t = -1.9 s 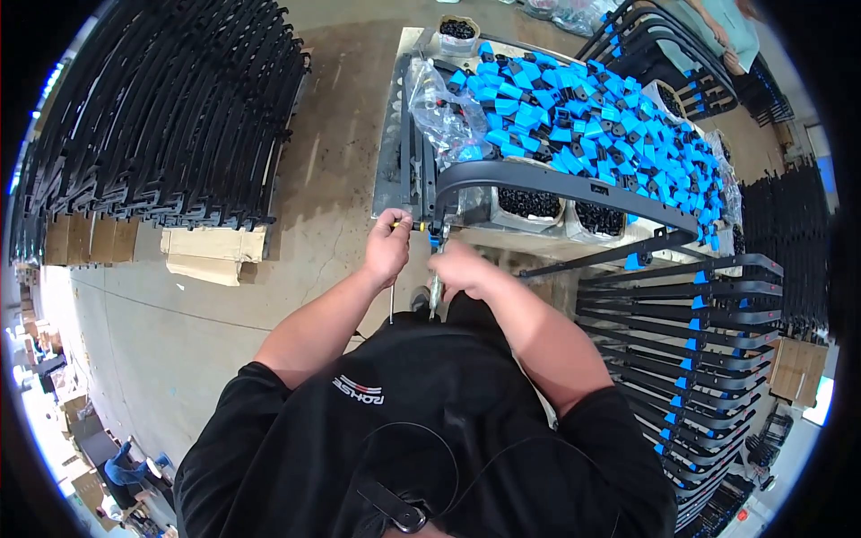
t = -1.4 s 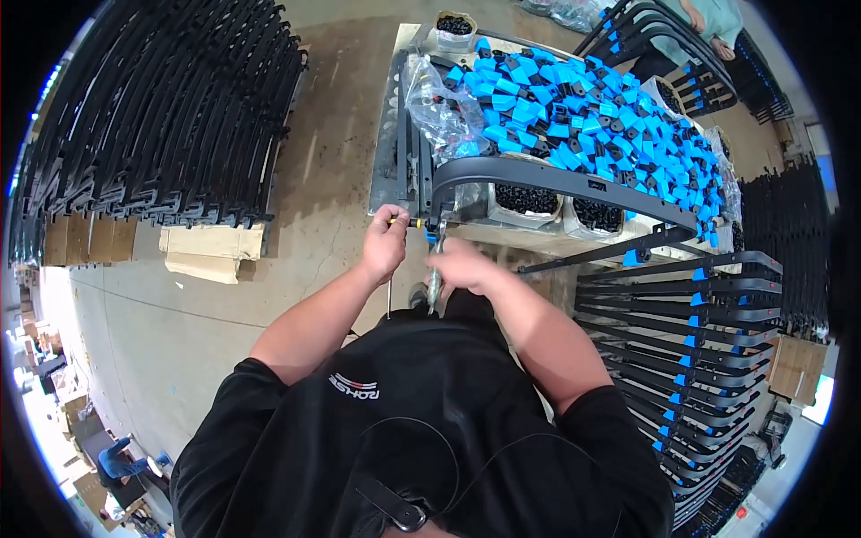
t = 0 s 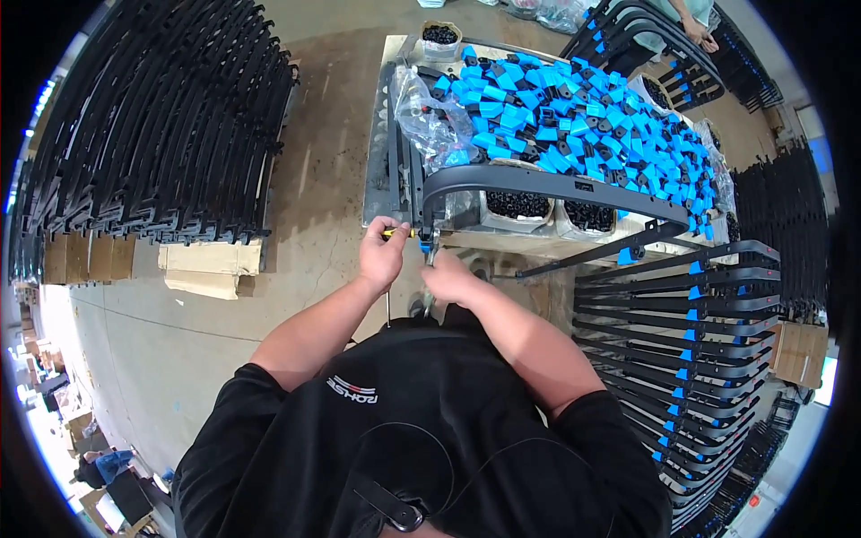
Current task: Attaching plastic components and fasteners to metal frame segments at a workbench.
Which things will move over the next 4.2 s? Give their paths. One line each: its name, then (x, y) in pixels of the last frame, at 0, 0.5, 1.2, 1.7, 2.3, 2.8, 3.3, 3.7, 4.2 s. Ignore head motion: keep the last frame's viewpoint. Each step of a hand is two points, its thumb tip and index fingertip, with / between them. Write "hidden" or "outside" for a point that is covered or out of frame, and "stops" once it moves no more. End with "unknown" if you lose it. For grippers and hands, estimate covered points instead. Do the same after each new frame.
silver ratchet wrench: (430, 276) (431, 267) (433, 275) (437, 276) (430, 273) (475, 256) (550, 293) (608, 266) (584, 266)
yellow and black T-handle hex key: (389, 257) (387, 258) (389, 257) (387, 256) (386, 254) (385, 253) (403, 247) (623, 278) (628, 269)
left hand: (405, 223)/(402, 227) (403, 227)/(398, 231) (407, 227)/(402, 231) (404, 227)/(398, 230) (405, 254)/(395, 249) (407, 238)/(399, 242) (404, 258)/(407, 259) (608, 304)/(615, 278) (601, 262)/(591, 243)
right hand: (425, 266)/(431, 268) (432, 264)/(443, 256) (422, 274)/(432, 270) (425, 273)/(440, 260) (409, 289)/(437, 273) (464, 256)/(465, 259) (539, 297)/(553, 283) (628, 260)/(608, 249) (631, 266)/(618, 267)

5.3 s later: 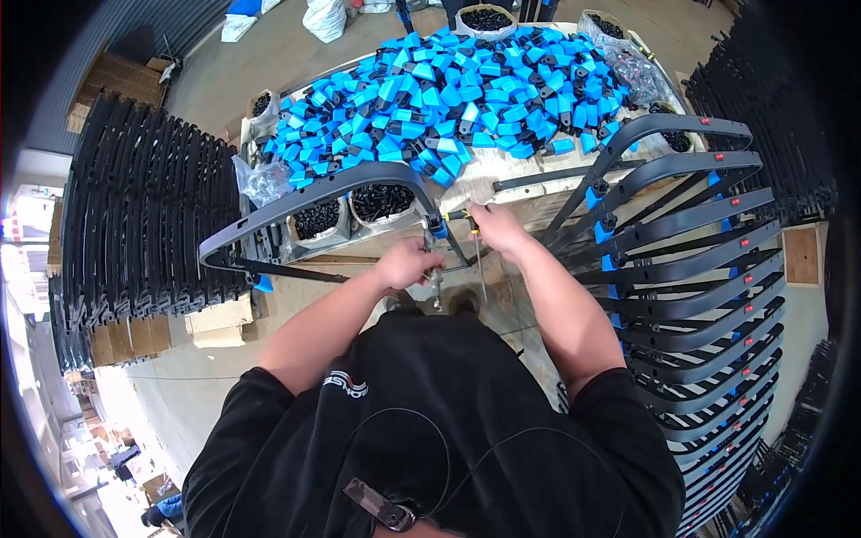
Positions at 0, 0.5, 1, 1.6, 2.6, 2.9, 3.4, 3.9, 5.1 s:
silver ratchet wrench: (433, 269) (435, 263) (440, 266) (433, 250) (442, 264) (433, 245) (439, 262) (441, 255) (321, 225)
yellow and black T-handle hex key: (476, 237) (484, 235) (483, 236) (482, 232) (486, 234) (484, 231) (484, 232) (479, 225) (466, 281)
left hand: (445, 251)/(442, 253) (446, 260)/(434, 267) (451, 259)/(447, 265) (443, 257)/(429, 252) (457, 264)/(450, 270) (450, 235)/(450, 246) (450, 259)/(441, 265) (451, 259)/(431, 246) (336, 237)/(327, 221)
right hand: (471, 202)/(473, 212) (470, 199)/(476, 211) (459, 212)/(473, 217) (461, 211)/(474, 216) (466, 209)/(478, 213) (463, 208)/(476, 213) (465, 214)/(475, 213) (466, 260)/(481, 256) (448, 280)/(462, 267)

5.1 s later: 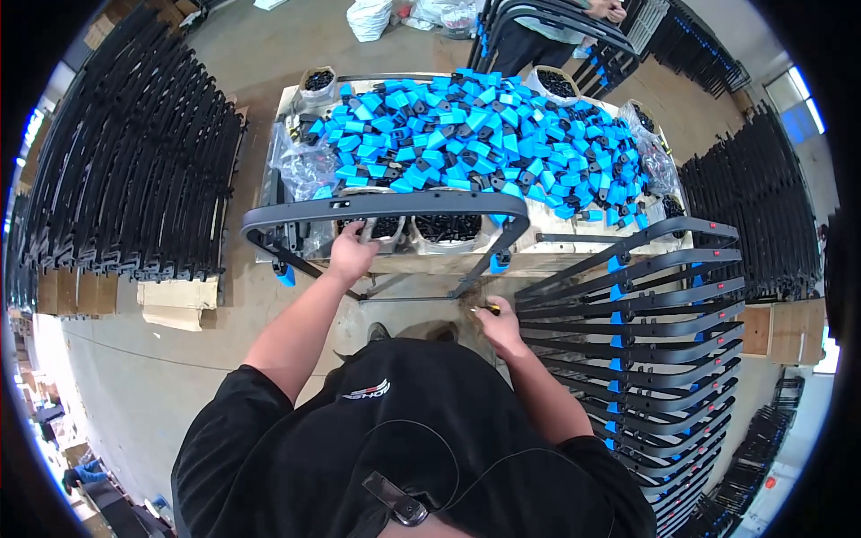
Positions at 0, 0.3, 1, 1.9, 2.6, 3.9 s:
black metal frame with blue fittings: (381, 204) (381, 204) (390, 203) (383, 220) (383, 222) (385, 236)
yellow and black T-handle hex key: (492, 313) (406, 247) (382, 217) stops
left hand: (377, 247)/(364, 227) (362, 283)/(348, 258) (303, 277)/(291, 271) (297, 277)/(289, 283) (296, 277)/(282, 269) (299, 276)/(290, 270)
right hand: (477, 310)/(488, 300) (389, 231)/(401, 214) (489, 267)/(507, 267) (481, 263)/(492, 269) (492, 275)/(505, 271) (479, 265)/(489, 256)

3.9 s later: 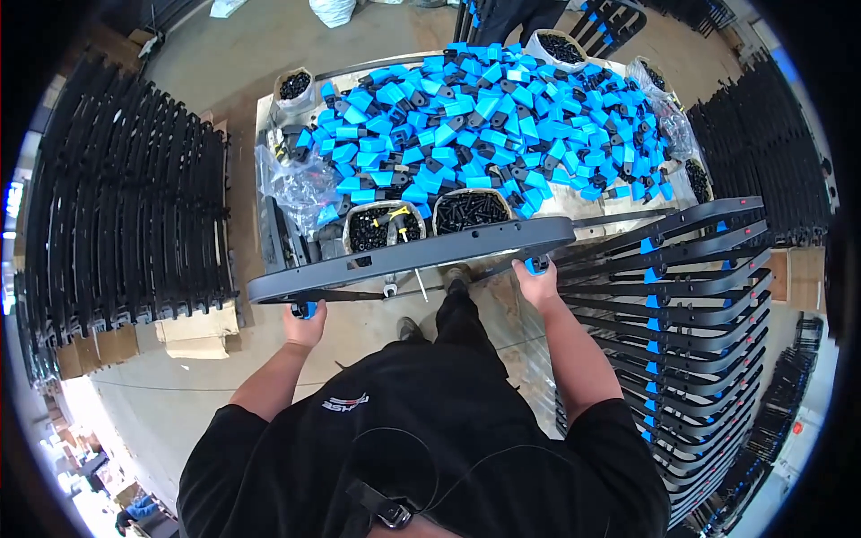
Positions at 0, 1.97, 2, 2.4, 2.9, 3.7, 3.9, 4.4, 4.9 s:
black metal frame with blue fittings: (414, 256) (384, 260) (384, 260) (384, 260) (384, 260) (384, 260) (384, 260) (399, 279) (431, 412)
small red plastic clip: hidden (301, 200) (301, 200) (292, 183) (358, 255) (365, 260) (368, 257) (368, 272) (399, 386)
left hand: (324, 301)/(314, 296) (297, 213)/(299, 203) (298, 214)/(299, 204) (295, 195)/(295, 180) (365, 273)/(360, 253) (360, 285)/(358, 243) (358, 282)/(358, 240) (364, 299)/(365, 262) (334, 380)/(326, 363)
right hand: (515, 264)/(523, 253) (373, 168)/(381, 159) (372, 168)/(380, 159) (378, 164)/(386, 158) (385, 158)/(396, 154) (387, 160)/(397, 150) (380, 160)/(391, 150) (396, 154)/(415, 155) (451, 315)/(460, 305)

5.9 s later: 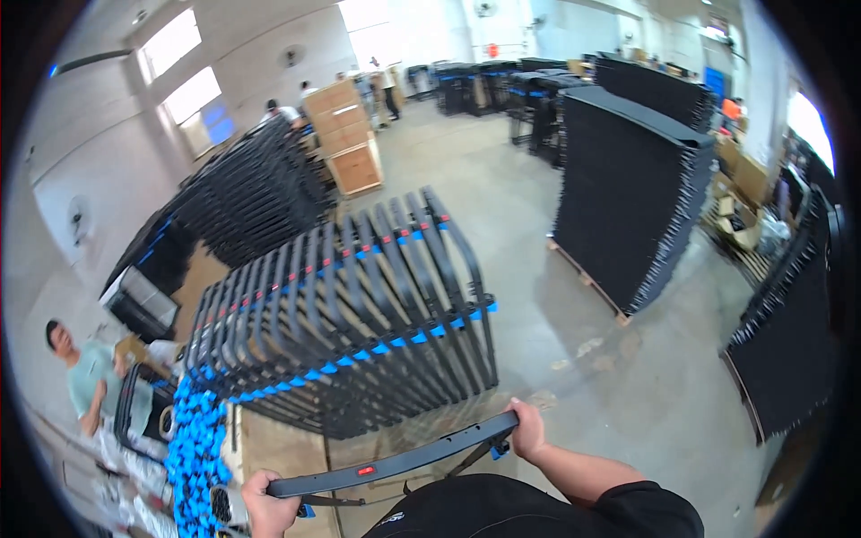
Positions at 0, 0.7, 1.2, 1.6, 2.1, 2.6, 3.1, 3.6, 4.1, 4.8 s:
black metal frame with blue fittings: (404, 461) (609, 346) (650, 248) (593, 203) (521, 196) (472, 227) (463, 228) (468, 230) (468, 230) hidden
small red plastic clip: (366, 471) (580, 334) (628, 239) (577, 201) (517, 197) (480, 234) (469, 236) (462, 266) hidden hidden
left hand: (294, 487)/(280, 488) (513, 328)/(503, 321) (575, 241)/(567, 237) (533, 227)/(527, 223) (515, 242)/(510, 244) (507, 269)/(505, 267) (492, 267)/(488, 266) (530, 325)/(528, 344) (606, 399)/(613, 394) (626, 502)/(628, 500)
right hand: (516, 401)/(505, 418) (724, 351)/(708, 362) (715, 247)/(706, 256) (643, 168)/(642, 179) (515, 144)/(520, 151) (438, 193)/(444, 199) (432, 195)/(439, 200) (436, 214)/(439, 220) (481, 311)/(482, 314) (450, 445)/(451, 445)

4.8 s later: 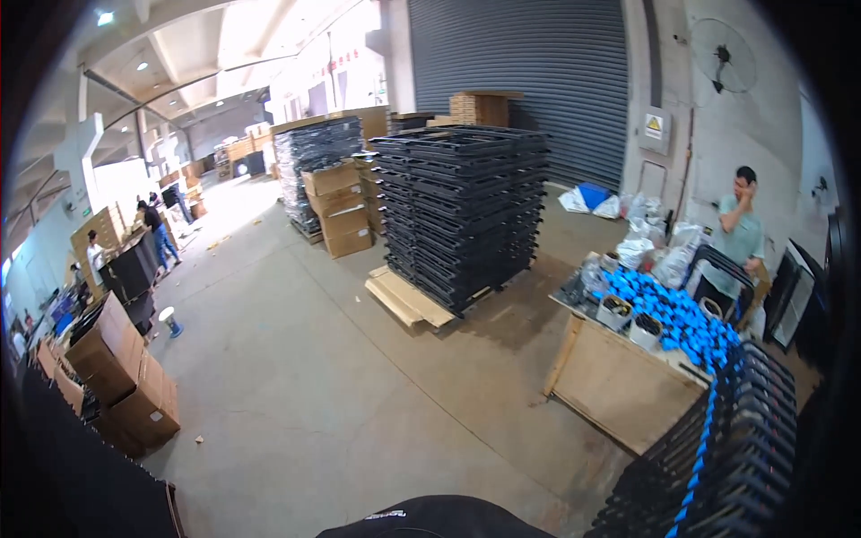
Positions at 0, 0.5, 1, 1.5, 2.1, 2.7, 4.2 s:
bare black metal frame: (491, 133) (491, 133) (491, 133) (491, 133) (491, 133) (491, 133) (482, 107)
left hand: (350, 514)/(346, 515) (343, 431)/(348, 439) (394, 347)/(389, 352) (469, 221)/(468, 222) (474, 148)/(472, 140) (472, 153)/(465, 145) (474, 154)/(466, 145)
right hand: (555, 524)/(553, 525) (505, 382)/(508, 390) (539, 362)/(540, 369) (540, 267)/(539, 270) (540, 234)/(539, 235) (540, 149)/(539, 151) (498, 90)/(501, 93)

